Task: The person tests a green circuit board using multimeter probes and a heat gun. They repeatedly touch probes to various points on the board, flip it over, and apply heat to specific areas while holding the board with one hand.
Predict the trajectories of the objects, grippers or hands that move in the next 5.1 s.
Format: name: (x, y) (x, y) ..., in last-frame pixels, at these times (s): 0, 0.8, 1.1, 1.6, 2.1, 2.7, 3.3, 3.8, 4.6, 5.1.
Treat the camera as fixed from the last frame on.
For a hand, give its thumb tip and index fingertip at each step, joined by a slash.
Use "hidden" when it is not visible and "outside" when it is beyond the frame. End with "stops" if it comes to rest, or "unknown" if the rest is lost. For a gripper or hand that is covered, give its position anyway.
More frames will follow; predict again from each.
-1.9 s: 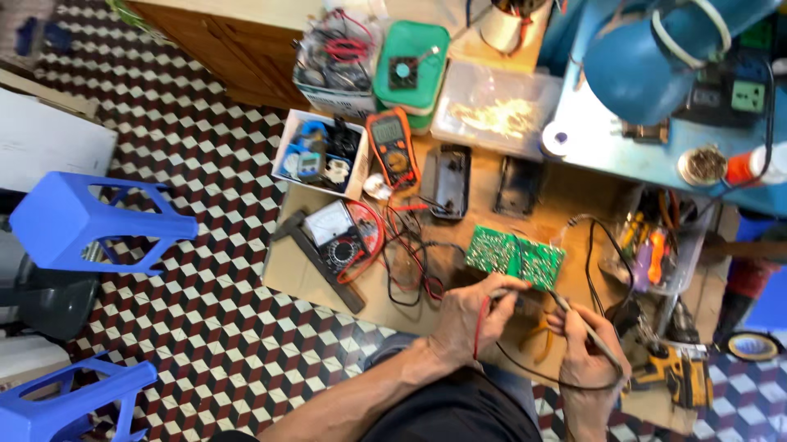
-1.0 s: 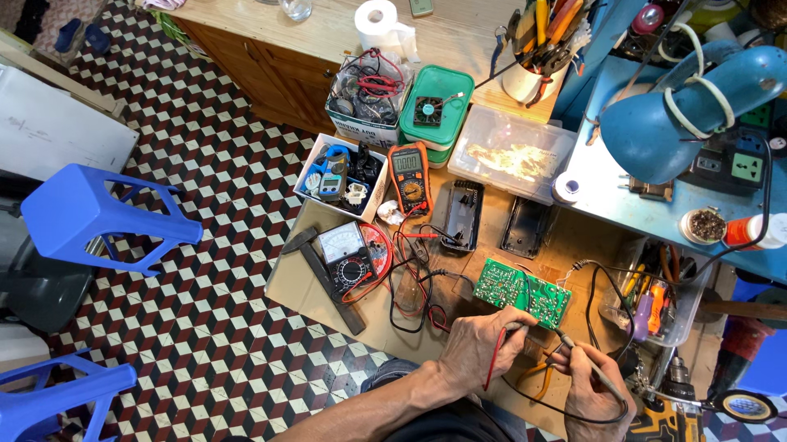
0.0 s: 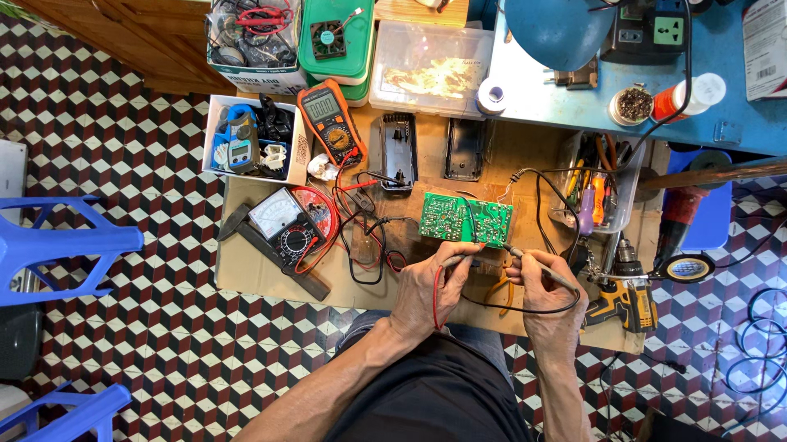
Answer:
red-tipped grey multimeter probe: (455, 259) (516, 344) (541, 348) (514, 334) (492, 263) (532, 250) (555, 339) (555, 373) (546, 353) (520, 337)
black-tipped grey multimeter probe: (539, 266) (597, 348) (618, 350) (592, 337) (565, 268) (593, 254) (617, 342) (618, 376) (601, 348) (582, 331)
left hand: (476, 254)/(480, 240) (537, 342)/(542, 328) (555, 345)/(561, 330) (528, 343)/(532, 329) (502, 261)/(507, 242) (537, 254)/(543, 236) (562, 338)/(567, 323) (564, 376)/(570, 362) (549, 353)/(553, 342) (529, 339)/(532, 328)
right hand: (534, 252)/(528, 249) (594, 336)/(583, 328) (608, 339)/(597, 331) (583, 335)/(574, 327) (556, 252)/(549, 249) (584, 246)/(576, 245) (610, 331)/(601, 325) (613, 368)/(603, 361) (592, 340)/(585, 335) (574, 325)/(568, 320)

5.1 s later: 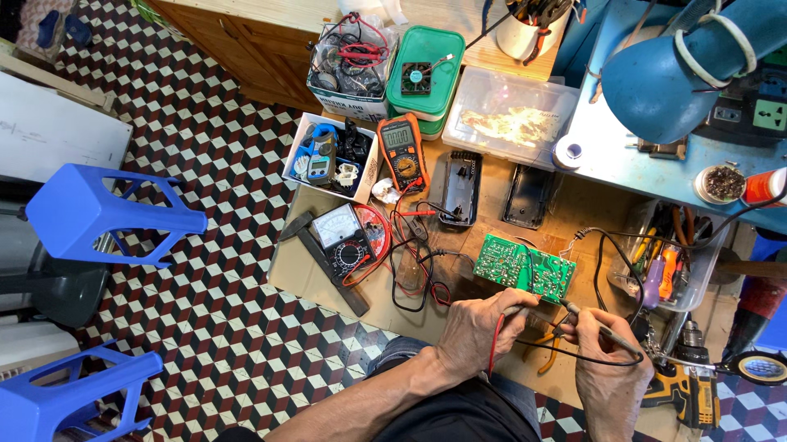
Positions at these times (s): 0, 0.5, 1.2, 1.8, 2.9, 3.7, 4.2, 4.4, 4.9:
red-tipped grey multimeter probe: (514, 309) (518, 280) (372, 202) (226, 138) (299, 134) (381, 60) (497, 29) outside outside
black-tipped grey multimeter probe: (598, 325) (605, 296) (457, 224) (296, 174) (398, 238) (525, 167) (615, 43) outside outside
left hand: (525, 315)/(530, 300) (525, 287)/(535, 266) (382, 211)/(385, 191) (236, 148)/(243, 126) (263, 173)/(292, 126) (401, 68)/(402, 39) (505, 25)/(510, 28) outside outside
right hand: (588, 314)/(582, 311) (596, 285)/(589, 282) (444, 217)/(450, 213) (287, 162)/(302, 150) (379, 232)/(401, 214) (519, 153)/(533, 147) (620, 34)/(606, 37) outside outside

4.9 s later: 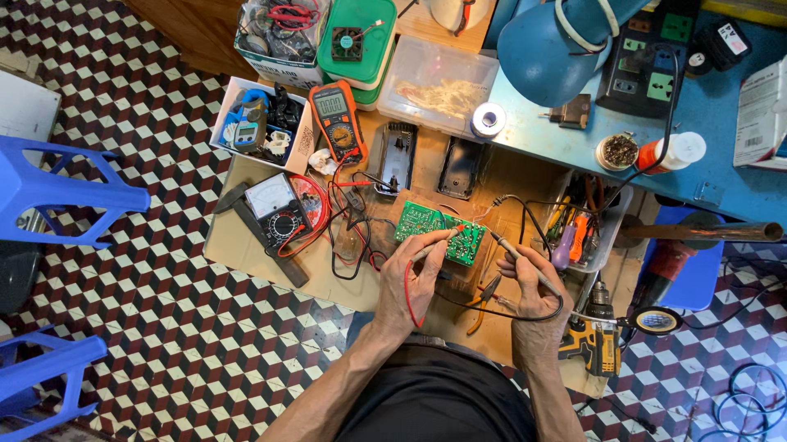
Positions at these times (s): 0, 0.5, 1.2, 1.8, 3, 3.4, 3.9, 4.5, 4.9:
red-tipped grey multimeter probe: (437, 243) (423, 289) (408, 274) (399, 258) (464, 403) (376, 375) (357, 334) (382, 357) (392, 361)
black-tipped grey multimeter probe: (523, 262) (494, 287) (443, 266) (408, 254) (457, 387) (471, 400) (444, 351) (461, 374) (469, 378)
left hand: (442, 245)/(447, 232) (437, 288)/(434, 270) (362, 296)/(376, 279) (286, 92)/(293, 101) (412, 423)/(419, 387) (365, 401)/(369, 363) (352, 343)/(359, 324) (377, 365)/(383, 348) (387, 370)/(394, 352)
right hand: (525, 261)/(519, 245) (495, 284)/(490, 268) (441, 266)/(438, 250) (403, 260)/(409, 246) (448, 393)/(461, 369) (465, 402)/(471, 378) (442, 353)/(444, 336) (458, 375)/(458, 359) (467, 379)/(467, 364)

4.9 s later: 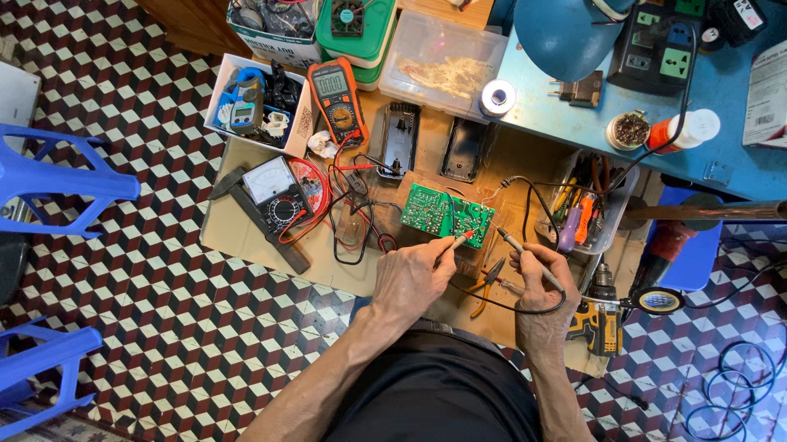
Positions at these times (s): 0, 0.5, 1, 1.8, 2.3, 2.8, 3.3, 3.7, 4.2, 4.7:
red-tipped grey multimeter probe: (453, 246) (465, 248) (476, 241) (486, 248) (487, 253) (489, 258) (490, 264) (492, 266) (468, 258) (450, 269)
black-tipped grey multimeter probe: (530, 258) (542, 262) (548, 258) (555, 266) (557, 270) (559, 278) (559, 283) (560, 284) (538, 275) (519, 284)
left hand: (449, 253)/(453, 239) (463, 255)/(465, 246) (475, 247)/(475, 240) (485, 252)/(486, 244) (487, 257)/(493, 246) (490, 264)/(493, 252) (492, 269)/(495, 258) (492, 273)/(494, 262) (470, 263)/(472, 256) (451, 272)/(453, 267)
right hand: (530, 256)/(525, 249) (542, 260)/(537, 251) (550, 262)/(545, 251) (558, 269)/(551, 258) (561, 273)/(554, 262) (563, 280)/(554, 269) (564, 285)/(555, 274) (564, 287)/(555, 276) (542, 276)/(537, 267) (520, 286)/(516, 277)

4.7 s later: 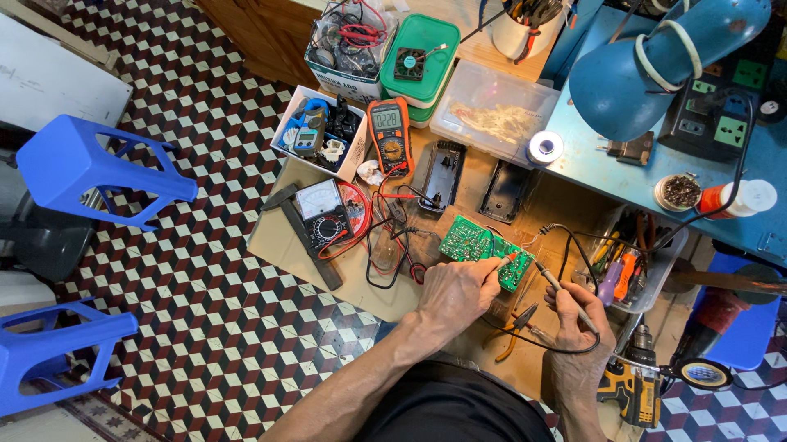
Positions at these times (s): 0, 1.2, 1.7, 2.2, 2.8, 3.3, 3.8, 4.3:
red-tipped grey multimeter probe: (494, 269) (508, 286) (496, 285) (450, 299) (456, 277) (482, 292) (487, 301) (487, 304)
black-tipped grey multimeter probe: (564, 293) (579, 315) (597, 311) (594, 331) (593, 325) (592, 329) (601, 326) (600, 310)
left hand: (496, 271)/(498, 268) (508, 292)/(509, 282) (486, 306)/(502, 292) (469, 335)/(471, 310) (447, 284)/(455, 270) (478, 290)/(485, 284) (484, 299)/(491, 295) (482, 301)/(492, 297)
right hand: (566, 294)/(561, 287) (579, 314)/(575, 304) (599, 309)/(594, 299) (597, 330)/(591, 317) (595, 322)/(590, 311) (591, 327)/(588, 316) (599, 325)/(599, 313) (595, 310)/(594, 295)

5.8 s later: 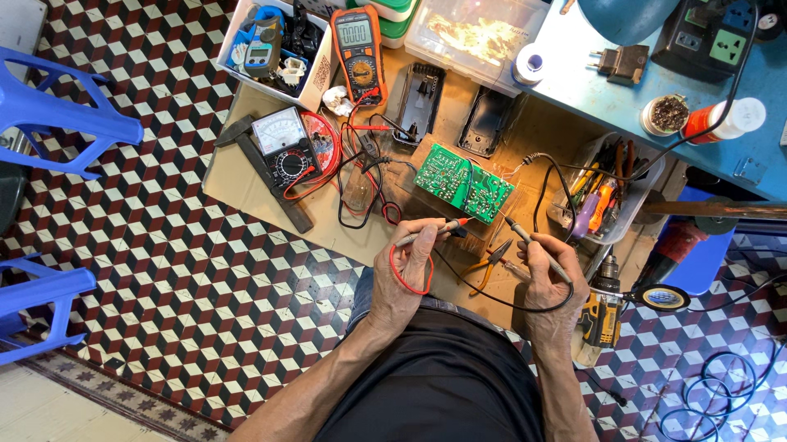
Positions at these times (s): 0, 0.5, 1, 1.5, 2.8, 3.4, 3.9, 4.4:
red-tipped grey multimeter probe: (432, 231) (440, 232) (448, 227) (444, 223) (447, 228) (461, 228) (462, 230) (458, 234)
black-tipped grey multimeter probe: (537, 249) (540, 251) (544, 250) (542, 249) (540, 250) (538, 249) (547, 244) (554, 237)
left hand: (431, 231)/(442, 225) (438, 234)/(447, 229) (449, 231)/(453, 219) (443, 223)/(450, 215) (446, 229)/(452, 220) (467, 231)/(470, 221) (468, 233)/(472, 220) (462, 238)/(466, 227)
right hand: (538, 247)/(534, 237) (540, 249)/(536, 240) (545, 247)/(540, 239) (541, 247)/(538, 239) (537, 249)/(533, 239) (536, 248)/(534, 241) (547, 242)/(541, 236) (556, 233)/(548, 230)

